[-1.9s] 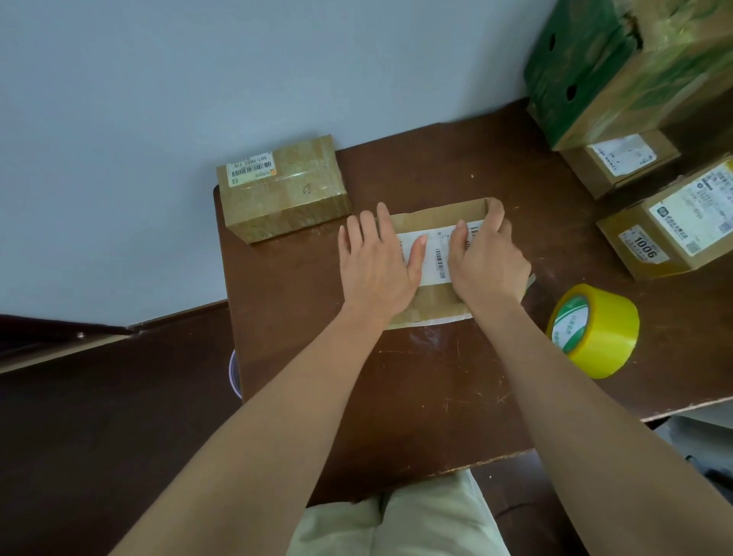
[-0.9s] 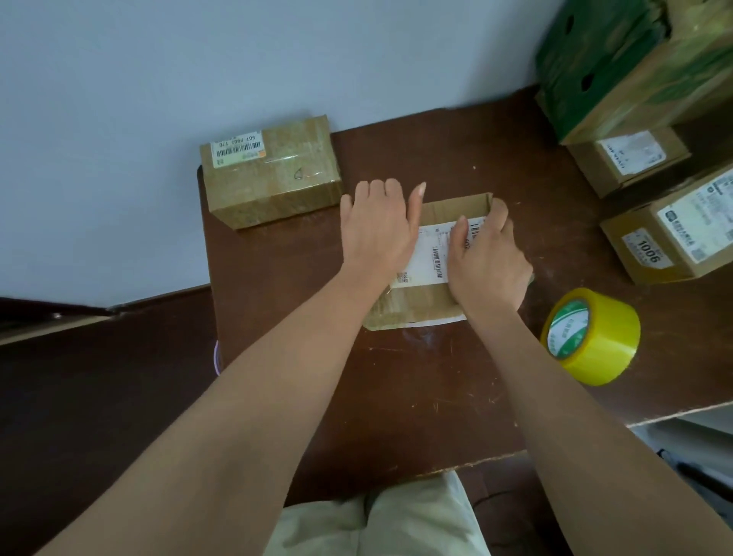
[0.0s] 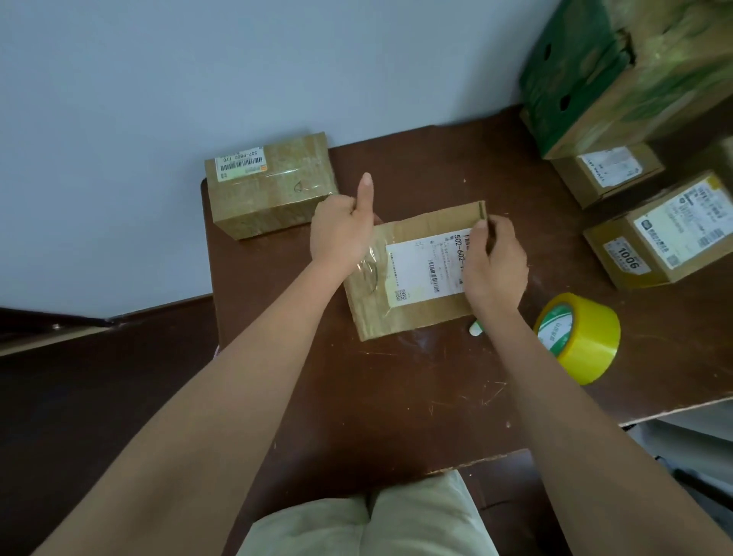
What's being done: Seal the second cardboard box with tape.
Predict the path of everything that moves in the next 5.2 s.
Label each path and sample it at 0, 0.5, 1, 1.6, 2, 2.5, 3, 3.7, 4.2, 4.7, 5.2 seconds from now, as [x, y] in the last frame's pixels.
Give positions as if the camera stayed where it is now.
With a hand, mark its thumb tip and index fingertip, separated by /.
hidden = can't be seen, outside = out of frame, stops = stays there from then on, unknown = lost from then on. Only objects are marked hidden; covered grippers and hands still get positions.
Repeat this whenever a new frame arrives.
cardboard box with white tape band and shipping label: [417, 272] [405, 257] [405, 263] [385, 270] [382, 272] [383, 275] [374, 252] [377, 262] [387, 210] [245, 143] [228, 150]
left hand: [364, 174]/[377, 229] [326, 200]/[348, 230] [370, 205]/[362, 238] [301, 245]/[315, 274] [357, 235]/[341, 226] [309, 225]/[304, 234] [324, 212]/[302, 225] [312, 234]/[312, 253] [268, 211]/[307, 230] [206, 186]/[167, 157] [259, 189]/[248, 164]
right hand: [483, 219]/[485, 215] [473, 228]/[468, 218] [455, 212]/[466, 222] [467, 266]/[455, 265] [448, 249]/[443, 263] [451, 251]/[440, 266] [451, 214]/[438, 234] [468, 216]/[445, 236] [461, 205]/[467, 199] [296, 173]/[316, 132] [355, 185]/[342, 164]

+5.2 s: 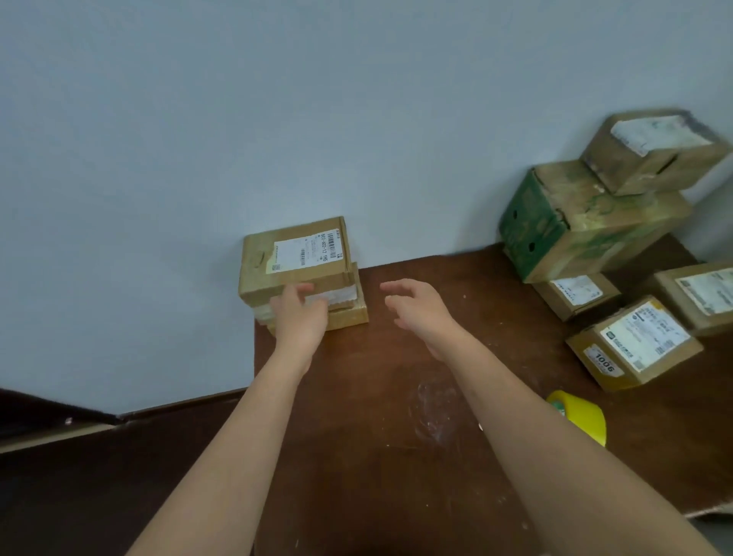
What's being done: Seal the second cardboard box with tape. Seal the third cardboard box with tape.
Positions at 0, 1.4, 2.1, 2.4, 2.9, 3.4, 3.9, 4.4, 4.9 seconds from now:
small torn cardboard box with blue print: [653, 150] [653, 150] [615, 143] [596, 172] [479, 218] [439, 224] [409, 194] [426, 153] [438, 188]
left hand: [320, 300]/[314, 283] [685, 123]/[625, 134] [620, 130]/[584, 123] [591, 126]/[608, 126] [432, 189]/[458, 178] [457, 236]/[417, 157] [327, 152]/[378, 208] [371, 173]/[381, 167] [378, 142]/[385, 166]
right hand: [389, 300]/[379, 285] [732, 160]/outside [718, 142]/[706, 126] [715, 138]/[669, 139] [561, 208]/[534, 214] [510, 240]/[478, 236] [611, 133]/[533, 124] [635, 89]/[568, 96] [547, 174]/[536, 162]

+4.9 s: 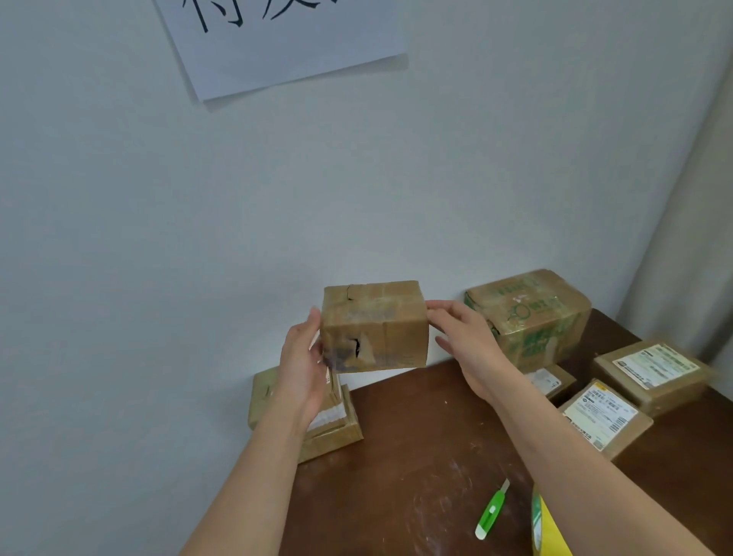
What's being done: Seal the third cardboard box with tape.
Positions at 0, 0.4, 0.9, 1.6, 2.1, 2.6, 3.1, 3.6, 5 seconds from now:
small torn cardboard box with blue print: [374, 326] [390, 333] [399, 371] [411, 457] [416, 485] stops
left hand: [321, 311]/[331, 321] [352, 341]/[338, 309] [379, 372]/[370, 342] [366, 440]/[368, 458] [392, 487]/[373, 479] [397, 504]/[369, 487] [394, 502]/[374, 494] [390, 482]/[369, 475] outside/[541, 548]
right hand: [425, 312]/[421, 305] [439, 347]/[432, 299] [444, 373]/[431, 333] [431, 437]/[426, 409] [438, 452]/[439, 435] [440, 476]/[431, 441] [442, 477]/[433, 443] [482, 449]/[472, 438] [533, 541]/[534, 533]

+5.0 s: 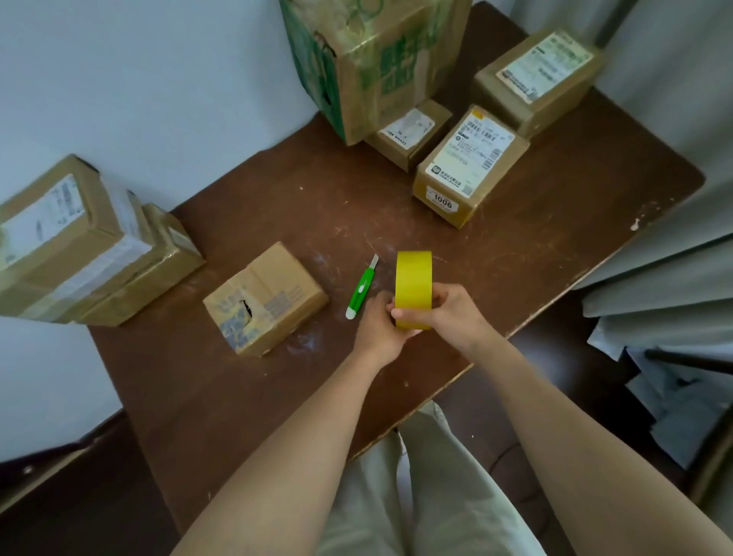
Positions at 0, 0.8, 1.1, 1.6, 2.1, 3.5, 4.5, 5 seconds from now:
yellow roll of packing tape: [413, 289] [382, 207] [342, 192] [241, 186] [185, 221] [254, 212] [278, 214] [274, 215]
left hand: [424, 327]/[408, 306] [377, 275]/[375, 265] [319, 269]/[310, 265] [201, 309]/[197, 301] [197, 355]/[206, 349] [177, 301]/[189, 309] [168, 325]/[182, 327] [179, 331]/[190, 331]
right hand: [393, 312]/[396, 303] [359, 204]/[363, 196] [322, 178]/[327, 154] [220, 199]/[223, 181] [178, 256]/[175, 179] [234, 207]/[245, 204] [250, 237]/[268, 225] [252, 238]/[264, 233]

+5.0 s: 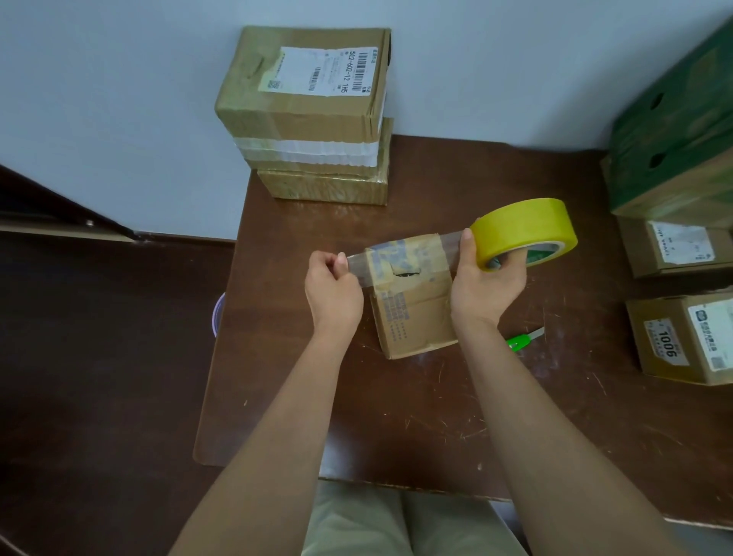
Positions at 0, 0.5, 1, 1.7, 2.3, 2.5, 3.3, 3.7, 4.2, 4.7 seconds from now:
small torn cardboard box with blue print: [412, 296] [412, 296] [412, 296] [418, 294] [417, 295] [417, 295] [397, 298] [384, 300] [404, 281] [393, 282]
yellow roll of packing tape: [523, 234] [514, 233] [513, 238] [512, 237] [493, 235] [493, 237] [494, 247] [466, 243] [476, 220] [459, 212]
left hand: [334, 253]/[341, 261] [353, 256]/[362, 268] [345, 263]/[339, 250] [375, 229]/[389, 252] [427, 252]/[393, 250] [418, 246]/[401, 249] [364, 236]/[375, 259] [348, 244]/[356, 246] [438, 300]/[367, 231] [406, 293]/[379, 254]
right hand: [469, 231]/[486, 236] [463, 232]/[481, 234] [464, 233]/[481, 238] [466, 237]/[487, 229] [448, 243]/[449, 254] [448, 243]/[444, 260] [459, 233]/[507, 213] [429, 233]/[490, 204] [438, 199]/[501, 174] [411, 194]/[461, 164]

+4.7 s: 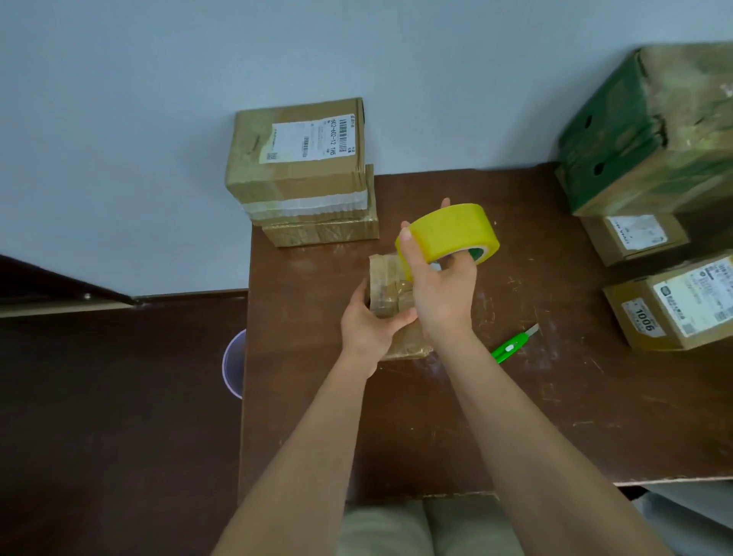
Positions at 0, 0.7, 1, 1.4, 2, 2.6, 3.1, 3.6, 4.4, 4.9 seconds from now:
small torn cardboard box with blue print: [399, 306] [402, 303] [399, 303] [399, 303] [395, 302] [400, 309] [417, 311] [413, 314] [414, 313] [423, 316]
yellow roll of packing tape: [448, 240] [495, 249] [490, 252] [470, 262] [464, 268] [456, 256] [506, 251] [495, 262] [503, 270] [505, 251]
left hand: [413, 314]/[382, 283] [421, 306]/[382, 284] [420, 306]/[383, 286] [417, 309]/[382, 286] [434, 298]/[376, 277] [413, 306]/[368, 291] [419, 316]/[389, 293] [400, 297]/[372, 258] [400, 300]/[384, 253] [411, 309]/[367, 269]
right hand: [406, 231]/[442, 201] [452, 244]/[462, 240] [446, 250]/[455, 245] [432, 264]/[438, 264] [437, 267]/[438, 267] [434, 242]/[455, 215] [473, 244]/[484, 238] [457, 260]/[469, 252] [467, 262]/[477, 264] [451, 257]/[475, 246]

